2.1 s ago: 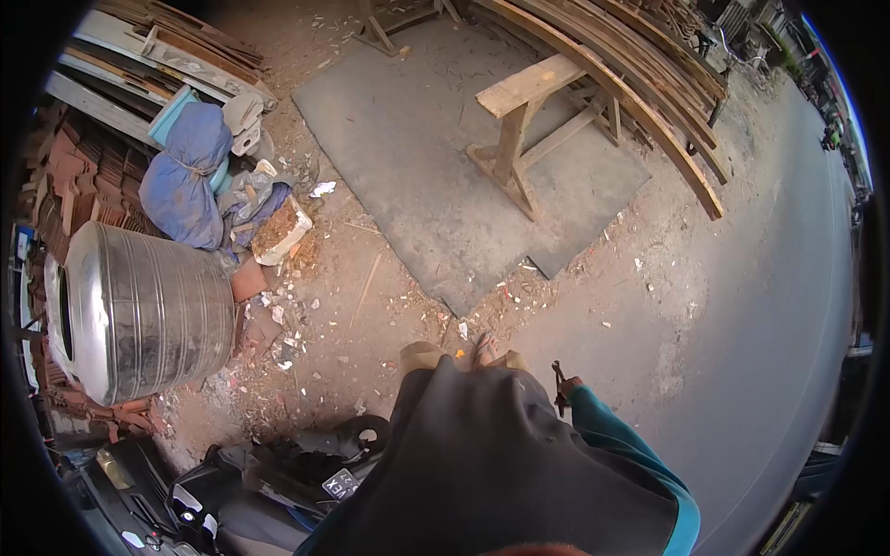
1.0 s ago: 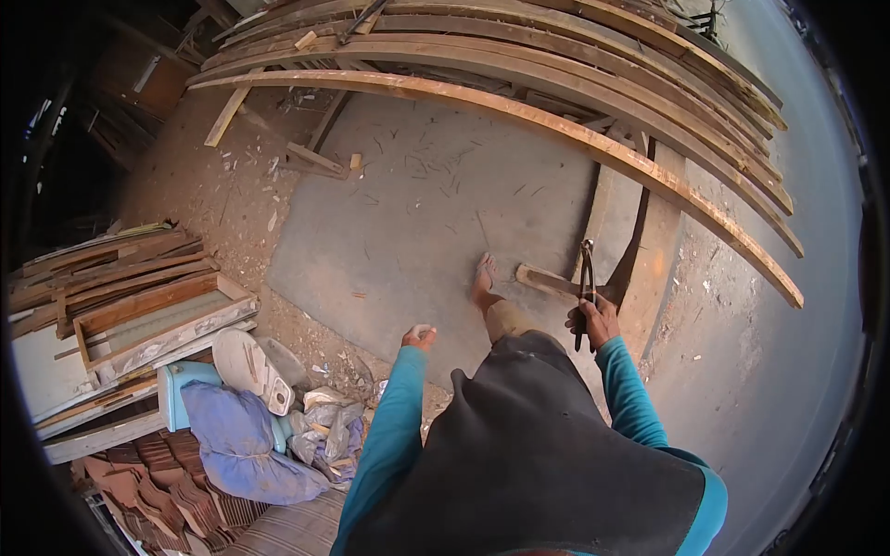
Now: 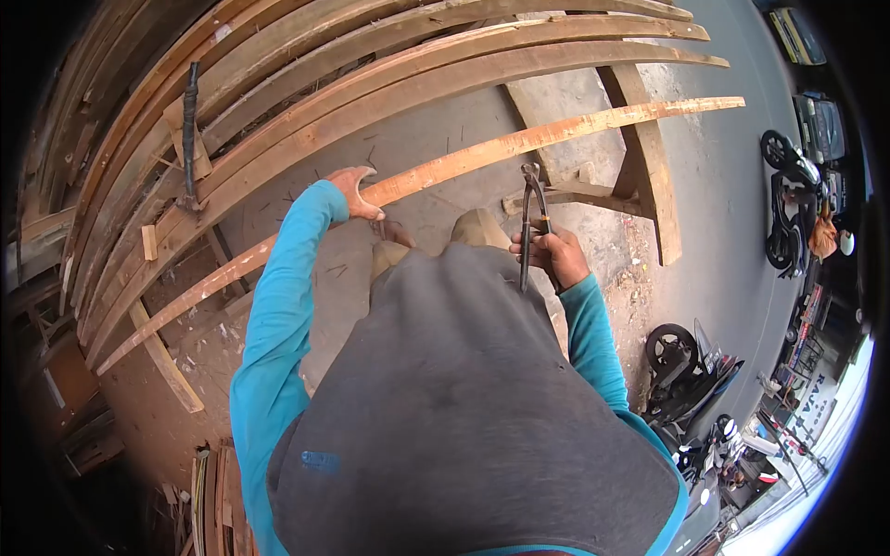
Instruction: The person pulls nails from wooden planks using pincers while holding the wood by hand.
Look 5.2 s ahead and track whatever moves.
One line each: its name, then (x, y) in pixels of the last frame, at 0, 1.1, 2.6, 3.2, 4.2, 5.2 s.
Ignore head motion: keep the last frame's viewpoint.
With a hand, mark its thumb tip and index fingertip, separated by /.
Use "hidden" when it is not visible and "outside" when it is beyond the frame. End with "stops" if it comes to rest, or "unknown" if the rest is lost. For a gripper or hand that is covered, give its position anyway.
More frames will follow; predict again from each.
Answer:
metal pincers: (533, 211) (441, 233) (524, 224) (510, 222) (522, 221) (519, 221)
long wooden plank with paint flecks: (359, 202) (350, 218) (359, 221) (359, 220) stops
left hand: (374, 217)/(367, 170) (374, 231)/(372, 193) (369, 241)/(361, 198) (368, 239)/(361, 200) stops
right hand: (543, 241)/(527, 223) (453, 272)/(454, 247) (535, 244)/(533, 247) (504, 242)/(503, 256) (533, 234)/(519, 226) (531, 231)/(516, 225)

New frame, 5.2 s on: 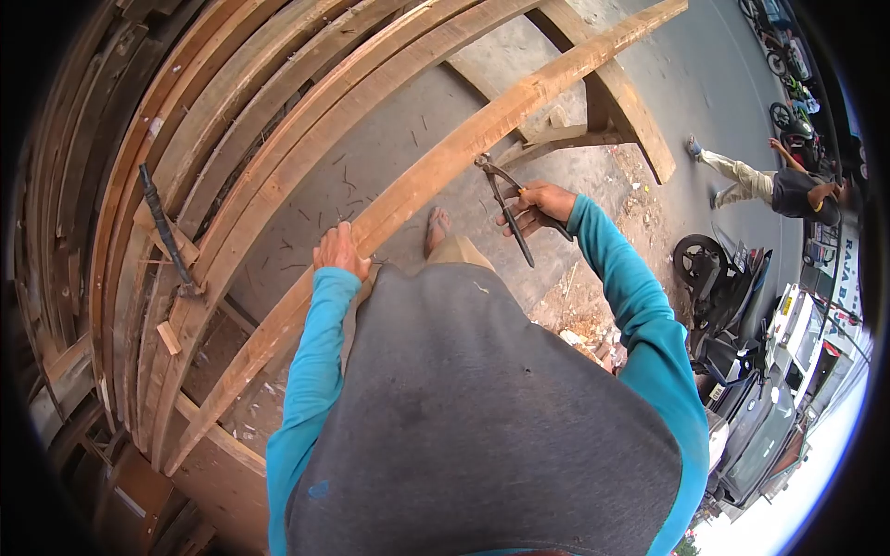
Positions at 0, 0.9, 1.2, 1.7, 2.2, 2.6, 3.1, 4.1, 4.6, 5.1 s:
metal pincers: (506, 195) (432, 237) (443, 244) (448, 244) (445, 237) (442, 240) (417, 234) (462, 229) (466, 225) (432, 231)
long wooden plank with paint flecks: (353, 242) (365, 236) (333, 267) (311, 289) (309, 294) (309, 294) (317, 275) (314, 289) stops
left hand: (365, 261)/(349, 235) (366, 260)/(349, 234) (337, 290)/(321, 260) (316, 308)/(299, 282) stops
right hand: (521, 202)/(505, 199) (426, 238)/(425, 241) (440, 253)/(436, 242) (461, 263)/(446, 242) (458, 255)/(449, 247) (441, 254)/(435, 256) (412, 263)/(417, 252) (478, 241)/(461, 228) (480, 234)/(467, 228) (422, 242)/(418, 254)

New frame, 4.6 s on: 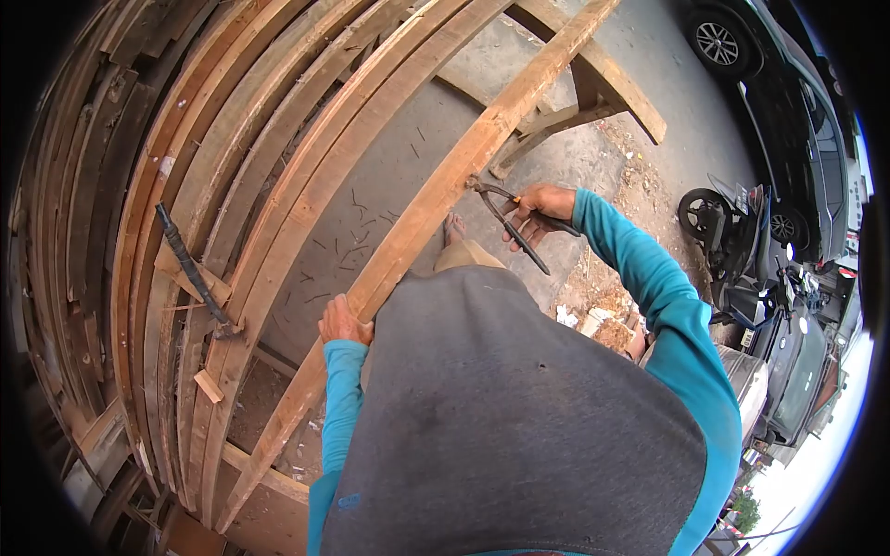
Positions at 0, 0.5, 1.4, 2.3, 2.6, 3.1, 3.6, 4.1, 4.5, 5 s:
metal pincers: (503, 208) (472, 221) (489, 219) (501, 207) (461, 213) (520, 195) (528, 179) (479, 195) (498, 224) (516, 196)
right hand: (521, 213)/(504, 213) (465, 233)/(463, 245) (493, 228)/(483, 229) (492, 218)/(487, 225) (459, 232)/(463, 224) (532, 202)/(516, 197) (533, 183)/(525, 187) (472, 212)/(475, 211) (496, 230)/(486, 226) (520, 207)/(513, 206)

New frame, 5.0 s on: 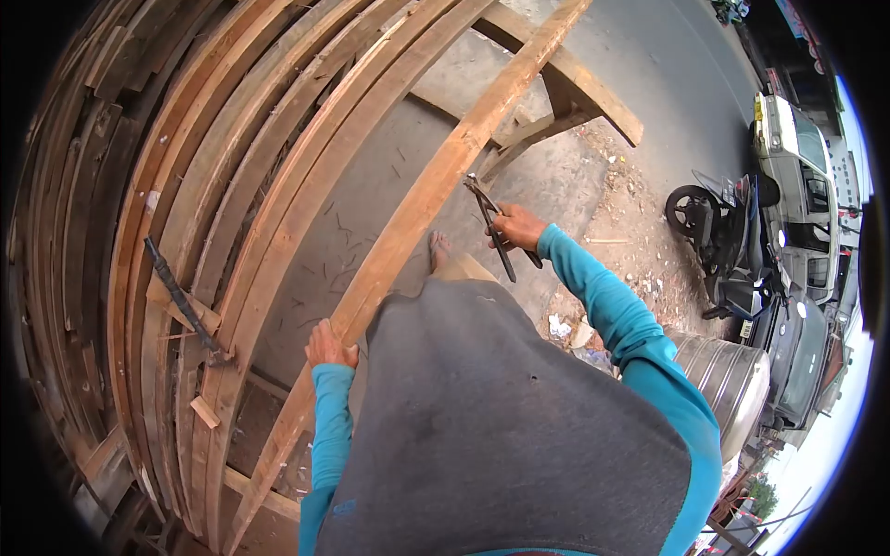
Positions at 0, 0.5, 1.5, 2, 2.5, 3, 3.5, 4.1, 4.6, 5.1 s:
metal pincers: (489, 213) (491, 192) (494, 211) (465, 225) (486, 196) (508, 180) (515, 172) (474, 198) (511, 182) (511, 164)
long wooden plank with paint flecks: (346, 324) (348, 326) (343, 333) (333, 321) (375, 248) (383, 260) (392, 254) (382, 255) (383, 264) (392, 253)
left hand: (351, 347)/(330, 326) (356, 347)/(332, 329) (357, 348)/(333, 332) (347, 344)/(326, 314) (392, 268)/(376, 231) (393, 278)/(372, 233) (396, 283)/(373, 237) (391, 273)/(371, 229) (394, 279)/(374, 233) (398, 284)/(375, 235)
right hand: (493, 224)/(488, 222) (501, 207)/(505, 199) (485, 207)/(478, 217) (462, 243)/(454, 241) (500, 219)/(486, 202) (522, 192)/(520, 196) (523, 186)/(514, 190) (479, 227)/(475, 222) (524, 196)/(513, 195) (530, 179)/(529, 183)

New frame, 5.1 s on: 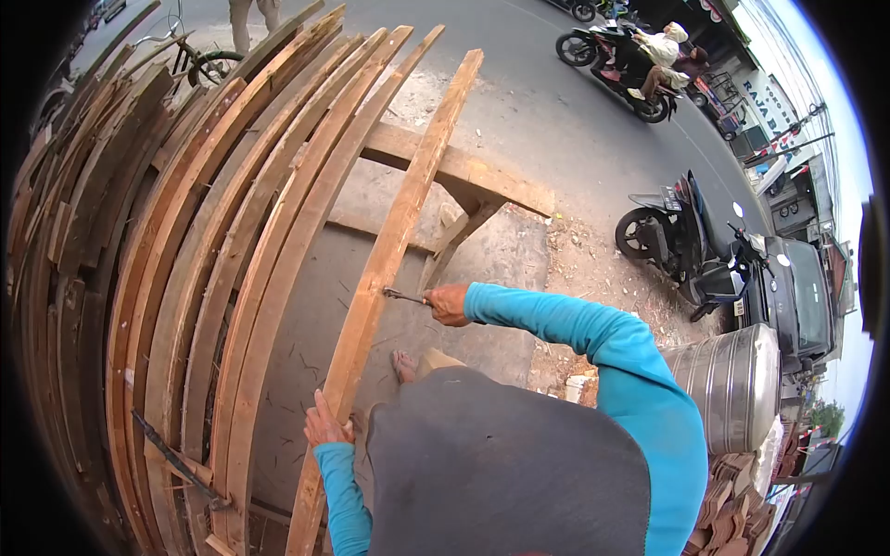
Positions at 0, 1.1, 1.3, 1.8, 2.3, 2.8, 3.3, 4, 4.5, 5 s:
metal pincers: (414, 299) (457, 285) (440, 311) (428, 311) (393, 355) (419, 338) (419, 294) (425, 303) (400, 349) (423, 312)
long wooden plank with paint flecks: (335, 403) (331, 407) (334, 410) (336, 412) (329, 424) (332, 413) stops
right hand: (435, 309)/(438, 310) (473, 297)/(467, 298) (461, 320)/(443, 316) (442, 309)/(429, 316) (393, 374)/(393, 376) (432, 353)/(422, 340) (439, 299)/(422, 299) (421, 313)/(423, 326) (406, 369)/(401, 367) (443, 318)/(426, 315)

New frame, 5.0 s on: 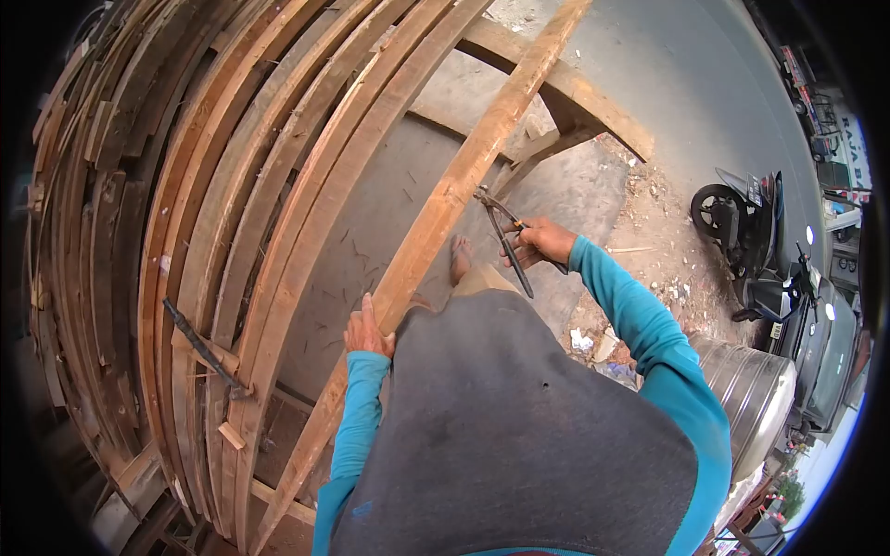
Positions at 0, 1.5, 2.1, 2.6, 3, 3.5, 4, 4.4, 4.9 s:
metal pincers: (502, 227) (501, 223) (496, 245) (461, 274) (474, 294) (489, 258) (498, 238) (501, 233) (484, 246)
long wooden plank with paint flecks: (381, 317) (378, 317) (344, 371) (345, 364) (345, 360) (380, 302) stops
left hand: (390, 338)/(366, 295) (389, 335)/(366, 294) (389, 337)/(365, 299) (371, 353)/(351, 313) (361, 377)/(347, 343) (399, 316)/(379, 282) (399, 318)/(374, 283) stops
right hand: (522, 238)/(503, 230) (517, 229)/(501, 223) (483, 235)/(480, 242) (460, 267)/(452, 259) (479, 318)/(470, 303) (504, 280)/(489, 257) (526, 252)/(503, 242) (533, 247)/(507, 239) (485, 261)/(477, 263)

